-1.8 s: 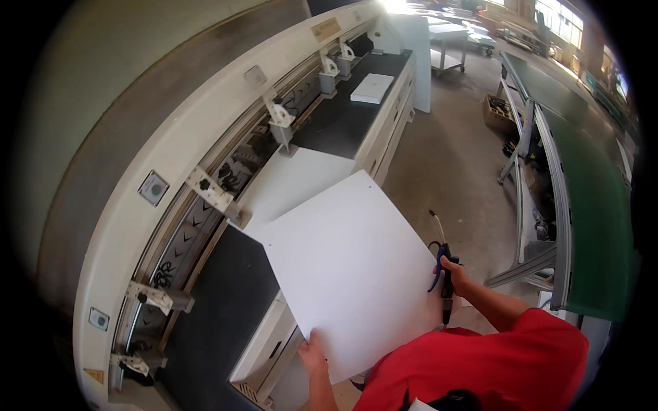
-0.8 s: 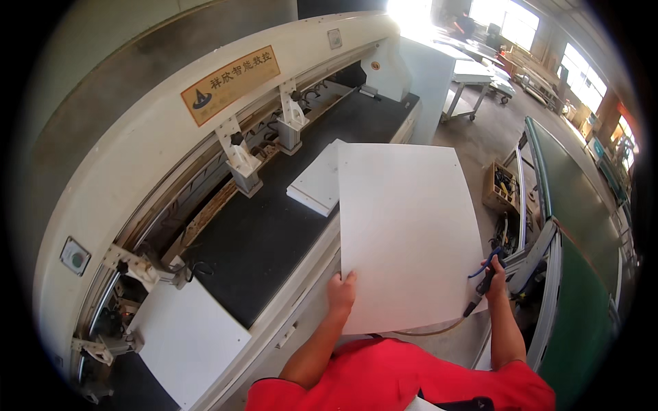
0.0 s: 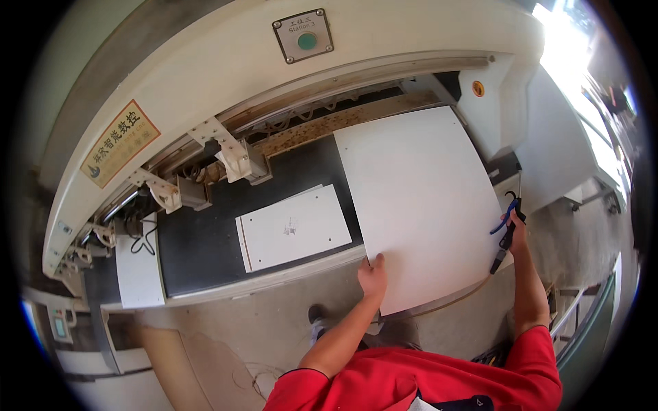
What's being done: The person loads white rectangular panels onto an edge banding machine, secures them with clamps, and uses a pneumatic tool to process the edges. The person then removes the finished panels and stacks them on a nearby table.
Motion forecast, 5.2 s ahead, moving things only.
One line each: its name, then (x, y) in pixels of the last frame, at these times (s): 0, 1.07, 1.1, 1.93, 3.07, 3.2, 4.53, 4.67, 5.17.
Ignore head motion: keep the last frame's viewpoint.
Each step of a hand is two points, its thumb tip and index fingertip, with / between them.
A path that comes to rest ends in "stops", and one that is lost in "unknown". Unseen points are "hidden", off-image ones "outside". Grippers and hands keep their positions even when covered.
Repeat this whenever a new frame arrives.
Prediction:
blue and black air blow gun: (512, 218) (309, 313) (295, 310) (206, 294) outside (239, 388) (483, 211) (490, 188) (480, 216)
white drilled panel: (424, 206) (404, 175) (404, 175) (404, 175) (404, 175) (404, 175) (404, 175) (404, 175) hidden
white drilled panel: (139, 262) (139, 262) (139, 262) (170, 328) outside outside (400, 232) (416, 207) (395, 175)
left hand: (378, 255)/(377, 259) (191, 304)/(196, 308) (183, 302)/(189, 307) (178, 368)/(194, 368) outside outside (332, 278)/(334, 294) (356, 245)/(355, 265) (328, 318)/(319, 319)
right hand: (513, 210)/(510, 220) (312, 331)/(317, 334) (299, 325)/(303, 331) (202, 296)/(209, 300) (271, 409)/(270, 403) (264, 410)/(263, 403) (472, 226)/(470, 217) (481, 200)/(479, 191) (470, 209)/(466, 217)

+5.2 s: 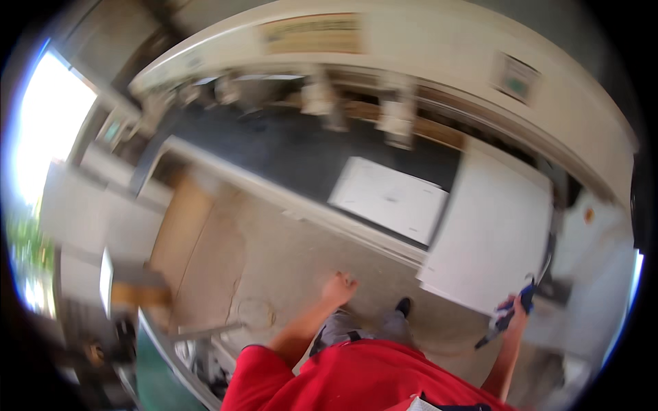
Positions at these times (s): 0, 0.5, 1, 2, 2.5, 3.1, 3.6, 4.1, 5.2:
blue and black air blow gun: (517, 305) (284, 231) (192, 178) (116, 234) (116, 249) (122, 220) (153, 174) (180, 145) (147, 105)
white drilled panel: (106, 282) (106, 282) (106, 282) (99, 274) (103, 276) (106, 235) (128, 165) (162, 131) (173, 119)
left hand: (358, 282)/(350, 278) (256, 292)/(258, 294) (177, 267)/(180, 271) (118, 268)/(117, 278) (121, 271)/(122, 270) (116, 264)/(119, 261) (131, 187)/(135, 183) (161, 154)/(164, 155) (169, 146)/(177, 134)
right hand: (516, 293)/(508, 297) (281, 223)/(281, 233) (185, 171)/(189, 178) (113, 234)/(118, 235) (114, 247)/(117, 250) (121, 218)/(123, 223) (153, 167)/(153, 171) (182, 138)/(182, 142) (145, 103)/(148, 108)

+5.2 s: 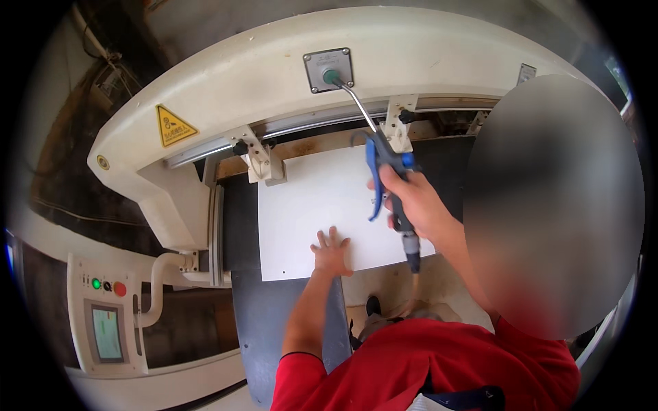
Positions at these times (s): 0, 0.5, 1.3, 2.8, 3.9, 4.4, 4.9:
blue and black air blow gun: (391, 175) (436, 252) (427, 351) outside (559, 203) (573, 200) (587, 167)
white drilled panel: (324, 211) (344, 210) (338, 209) stops
white drilled panel: hidden hidden hidden outside (549, 204) (543, 181) (541, 173)
left hand: (347, 275)/(343, 240) (340, 273)/(333, 236) outside outside (512, 253)/(508, 250) (516, 234)/(516, 207) (517, 228)/(517, 200)
right hand: (380, 172)/(371, 192) (432, 244)/(423, 265) (422, 353)/(426, 354) outside (562, 192)/(558, 197) (574, 195)/(568, 204) (587, 163)/(582, 168)

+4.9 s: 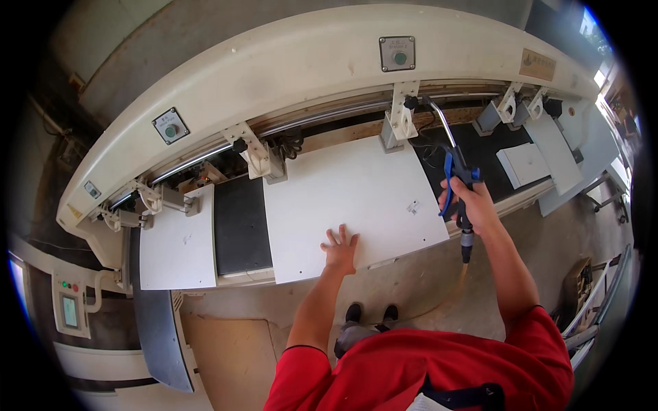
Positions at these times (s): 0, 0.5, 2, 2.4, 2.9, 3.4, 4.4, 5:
blue and black air blow gun: (460, 183) (456, 135) (277, 299) (287, 295) (279, 283) (275, 275) (240, 307) (203, 333)
white drilled panel: (179, 244) (179, 244) (179, 250) (182, 250) (179, 252) (181, 251) (195, 339) (181, 284)
left hand: (351, 271)/(355, 235) (353, 271)/(358, 232) (222, 272)/(228, 275) (225, 272)/(231, 272) (229, 275)/(232, 273) (226, 269)/(233, 269) (194, 384)/(202, 386) (161, 311)/(159, 307)
right hand: (452, 178)/(446, 187) (446, 123)/(444, 137) (271, 299)/(277, 306) (279, 290)/(288, 300) (272, 280)/(282, 289) (270, 275)/(279, 283) (229, 299)/(237, 307) (198, 330)/(204, 339)

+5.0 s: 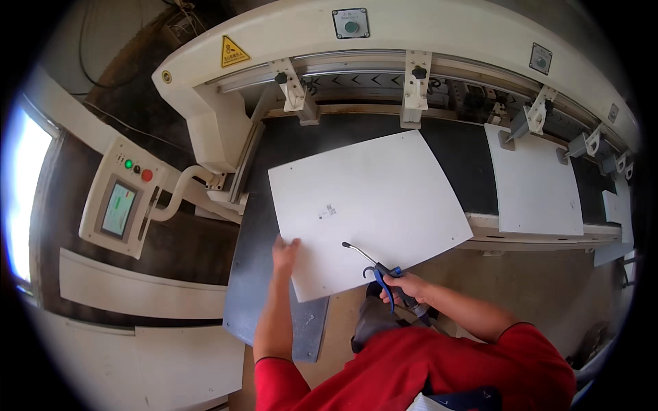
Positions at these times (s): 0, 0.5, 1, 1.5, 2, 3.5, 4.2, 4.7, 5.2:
blue and black air blow gun: (391, 279) (445, 244) (433, 206) (397, 93) (499, 260) (566, 315) (563, 288) stops
white drilled panel: (362, 211) (351, 169) (352, 151) (358, 156) (381, 164) (430, 161) stops
left hand: (298, 241)/(290, 236) (348, 247)/(359, 214) (341, 219)/(357, 191) (340, 219)/(355, 189) (336, 215)/(347, 185) (480, 218)/(475, 223) (472, 210)/(469, 214) (463, 214)/(461, 213) (484, 215)/(481, 222)
right hand: (387, 275)/(385, 288) (446, 235)/(434, 248) (430, 198)/(428, 212) (382, 91)/(397, 115) (503, 246)/(493, 258) (566, 310)/(558, 318) (562, 285)/(556, 296) (564, 287)/(558, 296) (565, 282)/(560, 291)

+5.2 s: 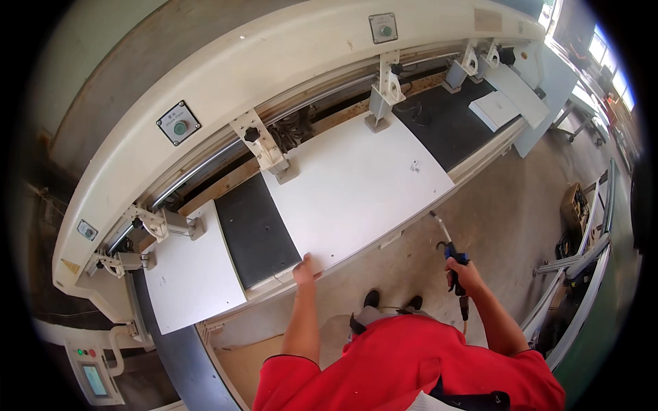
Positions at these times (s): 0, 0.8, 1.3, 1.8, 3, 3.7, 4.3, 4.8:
blue and black air blow gun: (454, 265) (481, 248) (459, 196) (478, 214) (439, 89) (448, 258) (397, 283) (370, 289)
white drilled panel: (355, 190) (422, 217) (392, 236) (380, 186) (361, 183) stops
left hand: (307, 253)/(312, 259) (384, 277)/(367, 280) (400, 306)/(404, 314) (421, 249)/(409, 225) (379, 242)/(371, 208) (338, 260)/(322, 240) (391, 386)/(394, 391) (319, 352)/(313, 352)
right hand: (446, 262)/(447, 273) (478, 240)/(475, 249) (456, 193)/(459, 203) (474, 206)/(471, 217) (427, 81)/(431, 98) (446, 262)/(452, 267) (390, 287)/(400, 289) (361, 276)/(363, 290)

